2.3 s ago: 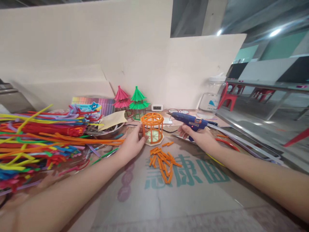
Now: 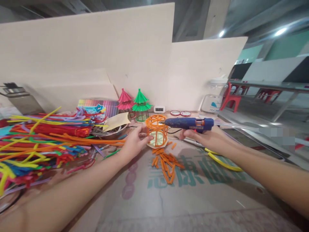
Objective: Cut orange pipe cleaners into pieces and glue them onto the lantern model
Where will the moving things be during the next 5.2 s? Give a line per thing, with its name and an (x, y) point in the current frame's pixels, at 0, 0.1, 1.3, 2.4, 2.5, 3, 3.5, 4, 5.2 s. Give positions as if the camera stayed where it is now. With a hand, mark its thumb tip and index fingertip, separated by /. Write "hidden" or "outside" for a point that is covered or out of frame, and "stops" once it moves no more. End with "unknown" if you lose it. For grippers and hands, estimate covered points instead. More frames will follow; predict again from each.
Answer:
blue hot glue gun: (189, 124) (189, 124) (186, 128) stops
right hand: (181, 130)/(183, 136) (181, 130)/(188, 141) (177, 133)/(176, 130) (176, 137)/(174, 132) (176, 137)/(174, 133) (177, 136)/(176, 136) (178, 135)/(180, 133) stops

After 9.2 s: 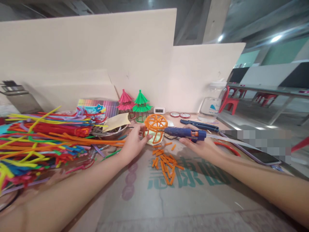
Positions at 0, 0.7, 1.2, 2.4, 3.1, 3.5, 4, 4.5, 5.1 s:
blue hot glue gun: (186, 133) (185, 134) (187, 132) (185, 135) (187, 114) (172, 117) stops
short orange pipe cleaner piece: (173, 147) (173, 147) (173, 147) (173, 147) (173, 147) (173, 147) (173, 147) (172, 124) (163, 132)
right hand: (178, 138)/(178, 135) (178, 139)/(178, 136) (180, 137)/(179, 135) (176, 139)/(178, 137) (182, 118)/(181, 125) (171, 121)/(174, 122) (178, 139)/(174, 139) (173, 130)/(173, 131) (164, 134)/(166, 140)

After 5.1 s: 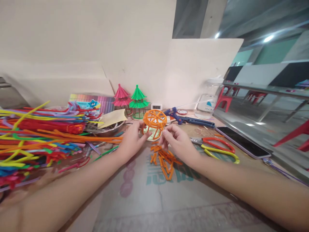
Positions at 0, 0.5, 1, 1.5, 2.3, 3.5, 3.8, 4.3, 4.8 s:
right hand: (162, 130)/(164, 136) (158, 132)/(161, 137) (160, 131)/(158, 139) (159, 131)/(159, 140) (162, 138)/(161, 126) (164, 137)/(162, 128) (163, 140)/(162, 127) (163, 140)/(162, 129) (163, 140)/(163, 130)

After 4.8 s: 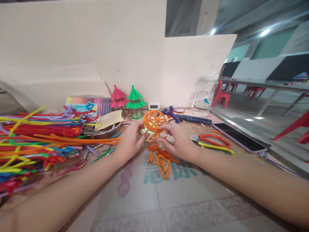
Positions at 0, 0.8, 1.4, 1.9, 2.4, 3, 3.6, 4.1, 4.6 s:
right hand: (159, 140)/(159, 130) (159, 140)/(158, 129) (160, 139)/(157, 128) (166, 126)/(169, 128) (169, 123)/(169, 124) (173, 114)/(175, 119) (183, 123)/(185, 125) (184, 118)/(182, 111) (170, 119)/(171, 116)

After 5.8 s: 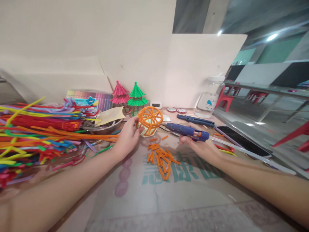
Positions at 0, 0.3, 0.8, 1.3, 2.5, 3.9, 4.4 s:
blue hot glue gun: (187, 131) (183, 132) (180, 130) (175, 131) (178, 128) (185, 131) (186, 128)

